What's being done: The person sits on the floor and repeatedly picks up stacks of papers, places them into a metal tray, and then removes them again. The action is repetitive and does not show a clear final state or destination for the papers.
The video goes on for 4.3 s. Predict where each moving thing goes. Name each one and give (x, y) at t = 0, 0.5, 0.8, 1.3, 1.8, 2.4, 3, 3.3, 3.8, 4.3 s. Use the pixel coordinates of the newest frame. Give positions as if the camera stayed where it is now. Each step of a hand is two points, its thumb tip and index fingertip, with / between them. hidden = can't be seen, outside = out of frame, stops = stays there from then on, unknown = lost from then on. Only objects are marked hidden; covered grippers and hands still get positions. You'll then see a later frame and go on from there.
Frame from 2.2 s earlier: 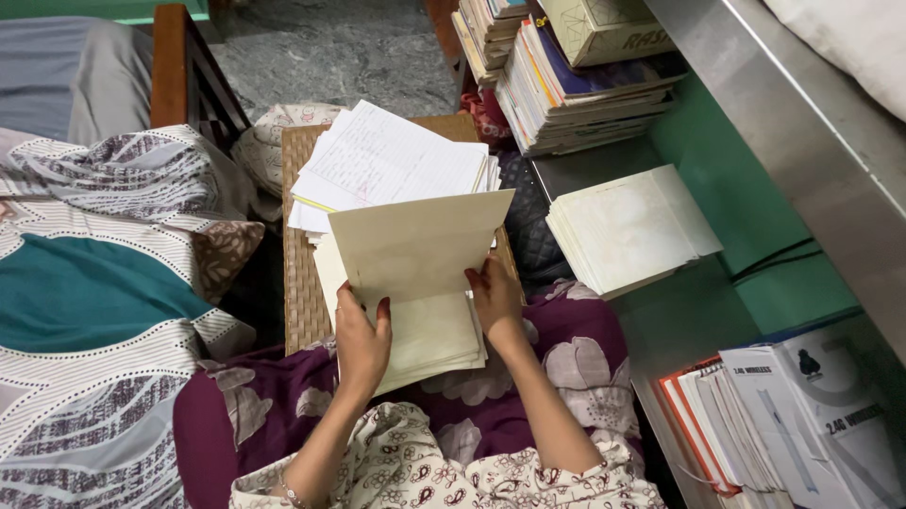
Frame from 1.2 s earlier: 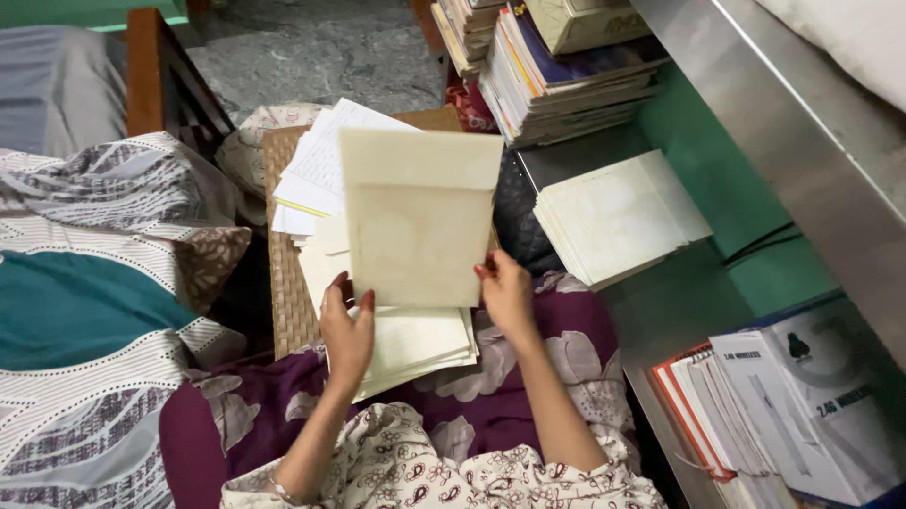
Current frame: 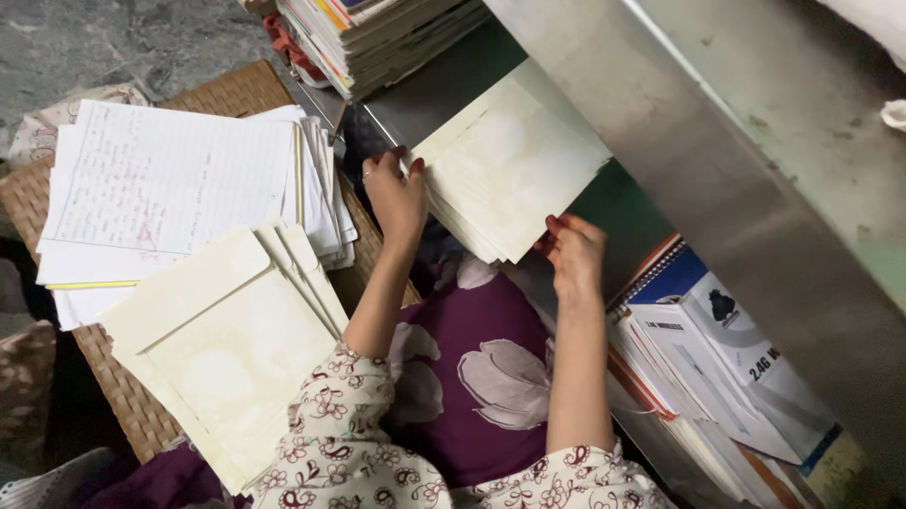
cream paper envelope: (510, 160) (512, 161) (506, 161) (501, 163) (498, 166) (506, 183) stops
cream paper envelope: (229, 353) (229, 353) (229, 353) (229, 353) (229, 353) (229, 353) (255, 358) (260, 357) (207, 339) (276, 257)
left hand: (417, 161)/(402, 150) (412, 158)/(412, 148) (414, 155)/(409, 145) (417, 154)/(409, 144) (416, 166)/(390, 140) (257, 406)/(202, 384) (258, 399)/(203, 384) (199, 401)/(177, 385) (161, 413)/(149, 410) (220, 378)/(216, 358)
right hand: (551, 220)/(549, 214) (534, 219)/(548, 212) (530, 215)/(538, 209) (523, 215)/(526, 207) (519, 213)/(537, 210) (300, 357)/(324, 317) (327, 341)/(348, 316) (330, 338)/(340, 313) (306, 330)/(313, 319) (369, 277)/(369, 267)

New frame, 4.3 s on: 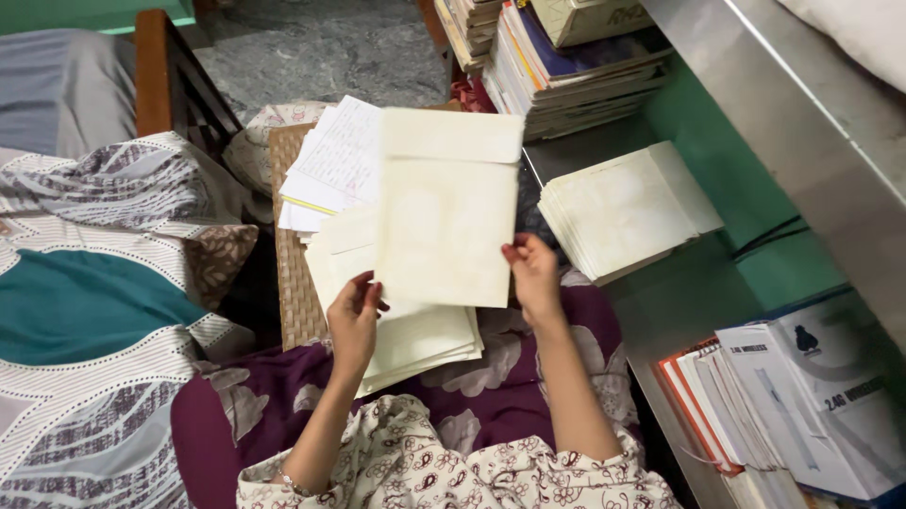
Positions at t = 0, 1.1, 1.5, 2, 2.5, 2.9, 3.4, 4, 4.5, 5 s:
cream paper envelope: (447, 209) (625, 198) (627, 197) (622, 197) (618, 196) (617, 200) (623, 200) (609, 211) (614, 202) (631, 203)
left hand: (378, 284)/(375, 273) (550, 176)/(550, 170) (557, 170)/(558, 162) (555, 169)/(554, 161) (555, 169)/(552, 161) (558, 173)/(551, 162) (607, 165)/(586, 146) (601, 168)/(595, 156) (604, 162)/(582, 127) (400, 288)/(363, 259)
right hand: (504, 247)/(504, 241) (645, 245)/(643, 251) (633, 245)/(633, 249) (622, 244)/(627, 245) (619, 242)/(635, 243) (614, 249)/(633, 243) (646, 218)/(679, 229) (639, 227)/(665, 217) (656, 222)/(692, 241) (492, 227)/(496, 192)

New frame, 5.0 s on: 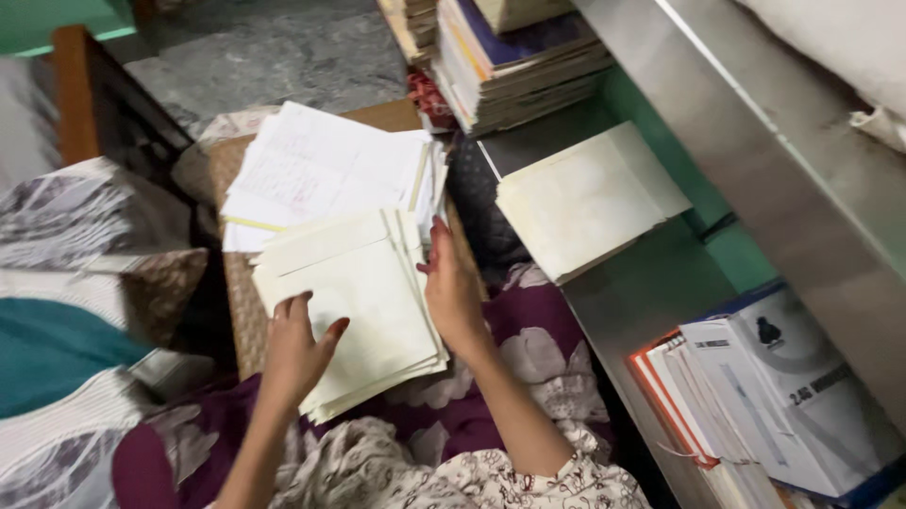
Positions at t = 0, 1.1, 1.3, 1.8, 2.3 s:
cream paper envelope: (350, 311) (350, 311) (338, 301) (337, 286) (338, 287)
left hand: (346, 322)/(308, 293) (341, 353)/(294, 329) (320, 342)/(273, 324) (286, 333)/(264, 319) (274, 338)/(230, 313)
right hand: (434, 253)/(434, 216) (396, 316)/(418, 289) (400, 301)/(405, 277) (397, 288)/(400, 276) (401, 293)/(405, 281)

